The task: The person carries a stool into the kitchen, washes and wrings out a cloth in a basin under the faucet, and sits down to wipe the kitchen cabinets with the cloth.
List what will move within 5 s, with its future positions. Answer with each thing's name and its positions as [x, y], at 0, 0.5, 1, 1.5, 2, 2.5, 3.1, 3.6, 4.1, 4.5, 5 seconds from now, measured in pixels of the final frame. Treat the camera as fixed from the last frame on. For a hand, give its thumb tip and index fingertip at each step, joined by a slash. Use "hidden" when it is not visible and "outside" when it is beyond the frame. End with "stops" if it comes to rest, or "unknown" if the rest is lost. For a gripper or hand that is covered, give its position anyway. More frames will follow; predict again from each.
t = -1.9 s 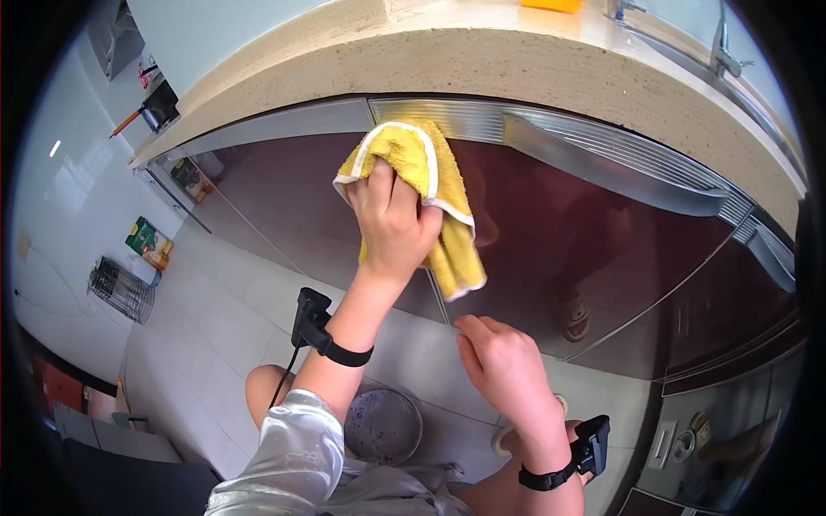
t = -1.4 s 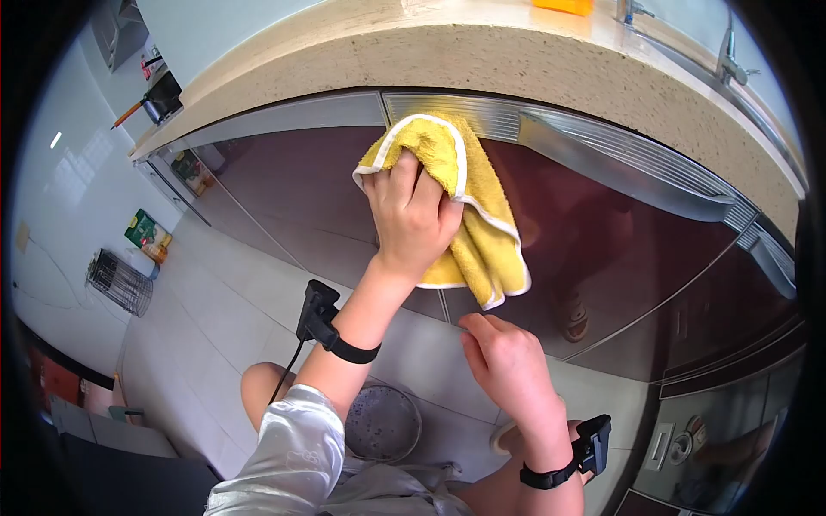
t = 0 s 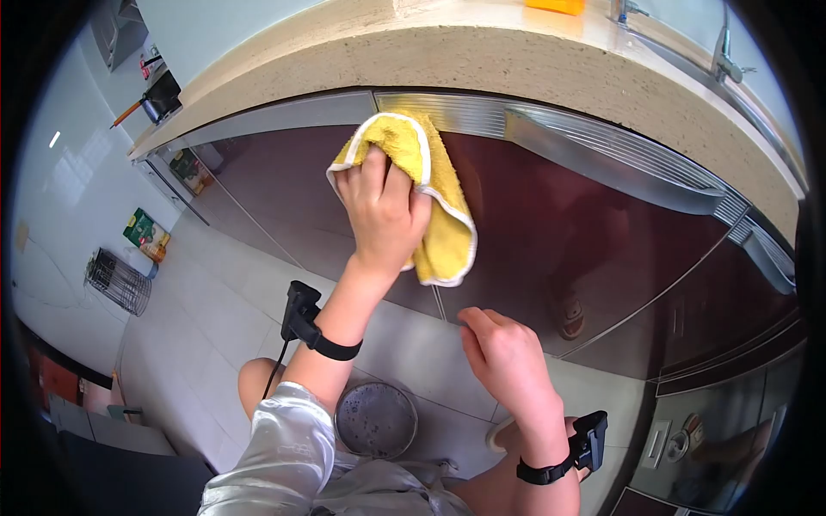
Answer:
yellow cloth with white trim: [419, 178] [449, 183] [454, 172] [469, 167] [471, 165] [455, 179] [411, 209] [455, 227] [393, 183] [390, 183] [392, 192]
left hand: [424, 180]/[414, 156] [454, 183]/[445, 161] [467, 187]/[459, 154] [494, 192]/[488, 179] [485, 198]/[487, 179] [466, 186]/[444, 147] [430, 243]/[428, 211] [382, 351]/[395, 325] [344, 347]/[356, 321] [337, 341]/[347, 315] [342, 337]/[351, 312]
right hand: [466, 332]/[473, 325] [463, 329]/[470, 326] [462, 330]/[469, 325] [460, 332]/[465, 324] [466, 331]/[470, 324] [464, 332]/[469, 326] [447, 310]/[448, 279] [450, 210]/[465, 180] [404, 176]/[396, 153] [400, 172]/[396, 147] [404, 175]/[399, 145]

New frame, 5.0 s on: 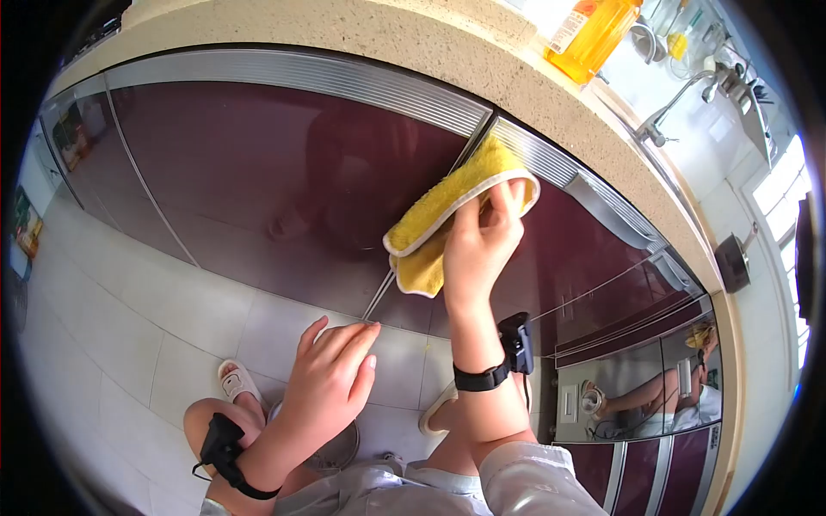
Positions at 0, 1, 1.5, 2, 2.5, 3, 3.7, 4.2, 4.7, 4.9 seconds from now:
yellow cloth with white trim: [452, 204] [490, 188] [492, 179] [532, 221] [523, 235] [482, 180] [484, 218] [513, 230] [542, 218] [573, 244]
left hand: [369, 360]/[377, 330] [374, 361]/[379, 333] [378, 365]/[383, 337] [378, 367]/[383, 339] [382, 364]/[388, 337] [398, 357]/[403, 334] [383, 356]/[386, 333] [378, 362]/[382, 340] stops
right hand: [468, 190]/[476, 162] [474, 194]/[482, 164] [489, 186]/[496, 158] [523, 220]/[533, 195] [491, 226]/[503, 206] [442, 194]/[456, 166] [458, 220]/[478, 191] [483, 229]/[504, 201] [534, 236]/[548, 208] [550, 251]/[574, 225]

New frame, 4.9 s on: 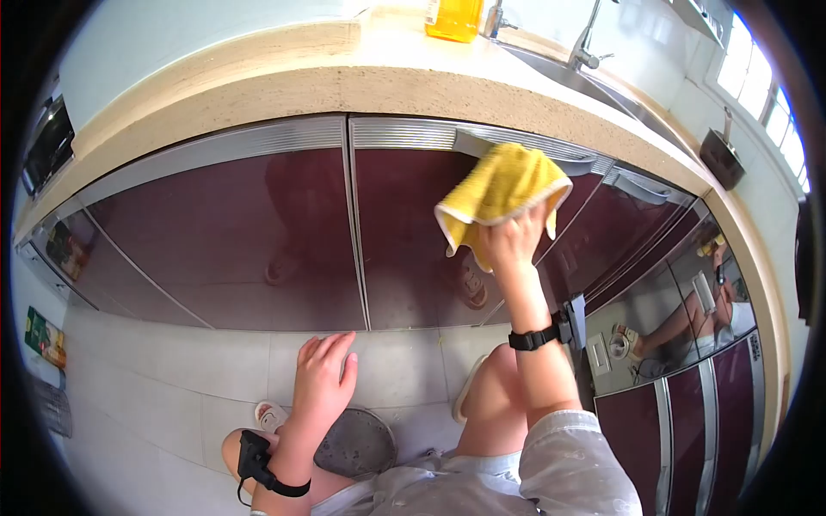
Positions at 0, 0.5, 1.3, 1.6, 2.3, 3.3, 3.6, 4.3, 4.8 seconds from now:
yellow cloth with white trim: [499, 193] [484, 192] [522, 196] [509, 197] [507, 209] [512, 203] stops
left hand: [352, 356]/[352, 335] [355, 355]/[355, 338] [365, 349]/[365, 332] [371, 350]/[373, 334] [377, 351]/[378, 337] stops
right hand: [480, 208]/[491, 176] [503, 167]/[517, 138] [486, 185]/[512, 164] [485, 194]/[505, 167] [493, 200]/[524, 178] [498, 201]/[527, 174] [489, 202]/[529, 175] [482, 200]/[537, 175] [476, 201]/[533, 177]

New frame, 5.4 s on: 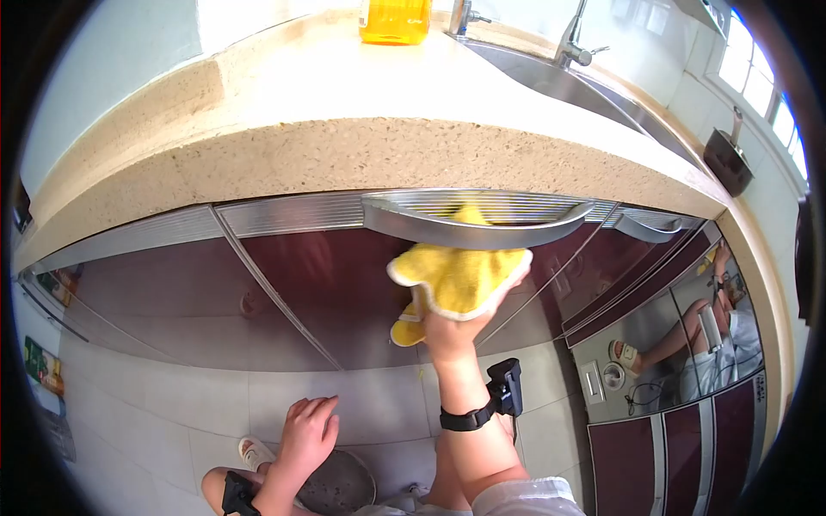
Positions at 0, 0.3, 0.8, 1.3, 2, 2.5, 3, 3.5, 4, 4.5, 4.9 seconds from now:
yellow cloth with white trim: [458, 273] [496, 269] [477, 272] [510, 267] [494, 288] [506, 262] [491, 268] [501, 272] [502, 265] [502, 271] [501, 272]
right hand: [412, 267]/[507, 239] [460, 258]/[498, 236] [457, 262]/[497, 232] [461, 253]/[531, 235] [454, 281]/[527, 255] [471, 258]/[510, 214] [490, 259]/[496, 213] [552, 264]/[547, 233] [560, 249]/[563, 235] [552, 252]/[543, 229] [542, 256]/[529, 224]

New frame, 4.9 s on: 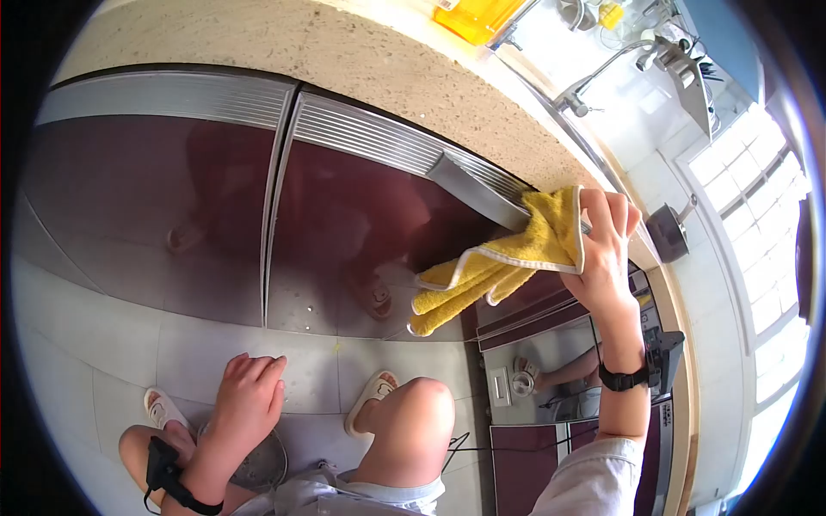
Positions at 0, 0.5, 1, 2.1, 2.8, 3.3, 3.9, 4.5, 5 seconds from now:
yellow cloth with white trim: [512, 252] [508, 253] [489, 256] [543, 297] [504, 247] [502, 245] [494, 243] [481, 241] [513, 253]
left hand: [278, 385]/[281, 363] [281, 386]/[284, 366] [279, 387]/[283, 365] [281, 381]/[283, 362] [280, 380]/[282, 362] [283, 373]/[286, 357] stops
right hand: [546, 248]/[550, 221] [535, 247]/[545, 219] [527, 245]/[543, 211] [569, 288]/[575, 269] [453, 222]/[469, 206] [450, 232]/[457, 214] [434, 216]/[446, 209] [402, 222]/[418, 209] [467, 229]/[479, 215]

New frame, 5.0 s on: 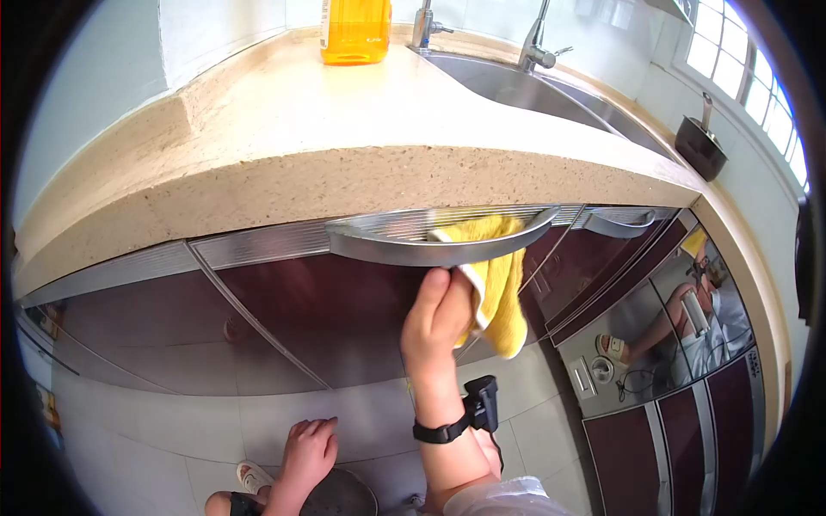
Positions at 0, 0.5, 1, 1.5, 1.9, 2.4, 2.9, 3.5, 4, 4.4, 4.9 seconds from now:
yellow cloth with white trim: [490, 271] [478, 270] [434, 274] [433, 278] [444, 273] [439, 278] [471, 270] [458, 278] [473, 283] [471, 287] [455, 287]
left hand: [333, 437]/[334, 422] [334, 436]/[336, 420] [338, 439]/[339, 423] [338, 441]/[339, 425] [339, 442]/[341, 426] [339, 443]/[340, 428] [339, 441]/[340, 425] [343, 443]/[344, 428] [342, 447]/[342, 431] [336, 455]/[337, 439] [328, 459]/[329, 443]
right hand: [423, 267]/[438, 243] [454, 267]/[450, 257] [421, 283]/[418, 259] [424, 282]/[413, 259] [437, 277]/[431, 253] [429, 279]/[424, 256] [453, 272]/[467, 236] [447, 284]/[452, 243] [468, 279]/[476, 240] [463, 286]/[487, 240] [452, 287]/[481, 239]

